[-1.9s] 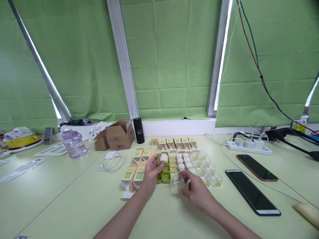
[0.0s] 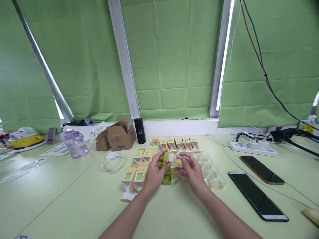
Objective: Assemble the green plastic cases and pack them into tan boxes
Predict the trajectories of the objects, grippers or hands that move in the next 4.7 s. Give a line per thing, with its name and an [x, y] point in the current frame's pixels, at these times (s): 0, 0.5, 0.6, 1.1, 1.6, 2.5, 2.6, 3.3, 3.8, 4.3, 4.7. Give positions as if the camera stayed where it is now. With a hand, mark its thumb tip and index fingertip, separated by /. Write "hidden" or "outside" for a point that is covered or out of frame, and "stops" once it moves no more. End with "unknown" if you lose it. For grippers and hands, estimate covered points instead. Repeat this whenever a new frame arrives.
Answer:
green case lid with white insert: [168, 157] [170, 159] [170, 160] [172, 164] [172, 164] [175, 160] [176, 160] [179, 157] [176, 160] [173, 166] [180, 183]
clear plastic case cup with yellow sticker: [178, 161] [178, 162] [178, 162] [179, 166] [178, 167] [176, 165] [176, 165] [181, 162] [179, 163] [180, 179] [181, 191]
left hand: [170, 163]/[166, 151] [172, 166]/[170, 153] [171, 167]/[171, 154] [172, 172]/[173, 158] [172, 171]/[173, 154] [174, 166]/[174, 156] [174, 165]/[174, 157] [174, 165]/[173, 155] [176, 167]/[170, 153] [175, 173]/[175, 161] [182, 195]/[184, 182]
right hand: [182, 157]/[180, 155] [183, 158]/[179, 156] [181, 160]/[179, 157] [179, 164]/[178, 157] [178, 167]/[176, 158] [177, 164]/[178, 157] [177, 164]/[178, 157] [185, 157]/[180, 157] [180, 165]/[183, 152] [185, 159]/[187, 149] [186, 158]/[185, 151]

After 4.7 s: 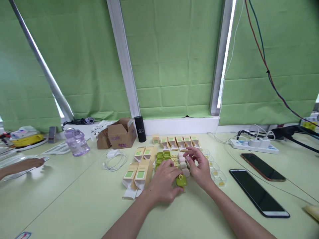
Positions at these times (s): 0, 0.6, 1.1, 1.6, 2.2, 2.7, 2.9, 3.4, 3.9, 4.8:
tan box with green label: [164, 141] [164, 141] [164, 141] [164, 140] [185, 144] [188, 149] [187, 151] [179, 163] [169, 153] [175, 157]
left hand: [183, 192]/[186, 179] [168, 159]/[169, 154] [167, 149]/[164, 145] [165, 146]/[162, 142] [172, 166]/[177, 152] [174, 162]/[172, 150] [177, 160]/[173, 146] [169, 163]/[174, 155] [172, 162]/[167, 149] [171, 157]/[168, 147]
right hand: [187, 155]/[186, 148] [188, 159]/[185, 153] [185, 164]/[182, 156] [186, 162]/[183, 155] [182, 155]/[185, 149] [184, 156]/[185, 150] [183, 161]/[184, 151] [187, 159]/[184, 147] [187, 164]/[186, 151] [186, 166]/[179, 158]

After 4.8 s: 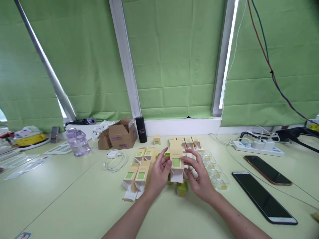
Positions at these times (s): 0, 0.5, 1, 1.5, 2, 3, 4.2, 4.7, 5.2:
left hand: [172, 158]/[169, 148] [176, 169]/[176, 156] [175, 165]/[175, 157] [175, 165]/[176, 158] [175, 165]/[176, 159] [182, 176]/[177, 153] [174, 164]/[172, 158] [177, 170]/[174, 157] [177, 167]/[174, 157]

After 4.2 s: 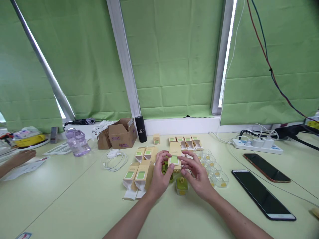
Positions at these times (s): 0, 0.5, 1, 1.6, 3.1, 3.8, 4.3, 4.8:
green case lid with white insert: [182, 183] [182, 183] [182, 183] [182, 183] [181, 181] [196, 150] stops
clear plastic case cup with yellow sticker: [182, 191] [182, 191] [182, 191] [182, 191] [181, 189] [191, 153] [190, 155] [189, 155]
tan box with green label: [175, 157] [176, 156] [176, 155] [176, 155] [168, 159] [182, 179] [186, 186] [187, 185]
left hand: [174, 163]/[171, 157] [177, 168]/[173, 156] [177, 166]/[173, 156] [176, 164]/[172, 158] [169, 160]/[163, 151] [179, 184]/[176, 164] [181, 188]/[180, 172] [179, 177]/[183, 171]
right hand: [182, 169]/[178, 158] [182, 168]/[179, 157] [182, 166]/[179, 158] [182, 165]/[178, 159] [185, 189]/[181, 181] [195, 151]/[197, 146] [193, 154]/[196, 147] [193, 154]/[196, 146]

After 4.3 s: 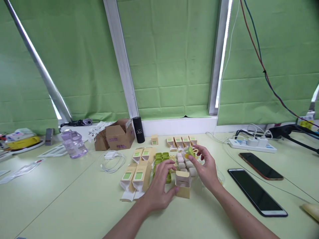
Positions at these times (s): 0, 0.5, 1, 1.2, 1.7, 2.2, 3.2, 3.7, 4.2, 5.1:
green case lid with white insert: [191, 152] [191, 152] [188, 156] [184, 163] [183, 165] [181, 170] [177, 178] [177, 181] stops
clear plastic case cup with yellow sticker: [187, 155] [186, 156] [183, 160] [179, 167] [179, 170] [179, 177] hidden hidden hidden hidden
left hand: [178, 188]/[177, 172] [177, 177]/[180, 172] [175, 172]/[175, 166] [175, 173]/[174, 166] [170, 175]/[173, 163] [166, 180]/[172, 162] [166, 180]/[171, 162] [166, 179]/[172, 162] [167, 179]/[172, 162] [173, 175]/[173, 162]
right hand: [190, 154]/[193, 147] [190, 155]/[193, 146] [188, 161]/[190, 151] [184, 168]/[185, 156] [183, 171]/[183, 157] [182, 176]/[179, 164] [180, 181]/[181, 181] [180, 178]/[183, 182] [183, 171]/[181, 176] [185, 172]/[180, 159]

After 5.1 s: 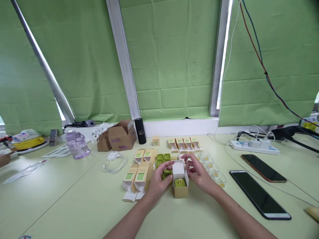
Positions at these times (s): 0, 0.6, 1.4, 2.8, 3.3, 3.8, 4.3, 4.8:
left hand: [174, 176]/[174, 163] [179, 177]/[174, 166] [177, 178]/[172, 165] [172, 176]/[173, 176] [174, 184]/[174, 186] [174, 186]/[175, 188] [174, 178]/[175, 178] [176, 181]/[178, 172]
right hand: [186, 173]/[182, 161] [183, 173]/[181, 160] [181, 177]/[180, 161] [185, 183]/[185, 182] [186, 187]/[186, 186] [186, 188]/[186, 188] [183, 180]/[181, 173] [184, 183]/[179, 173]

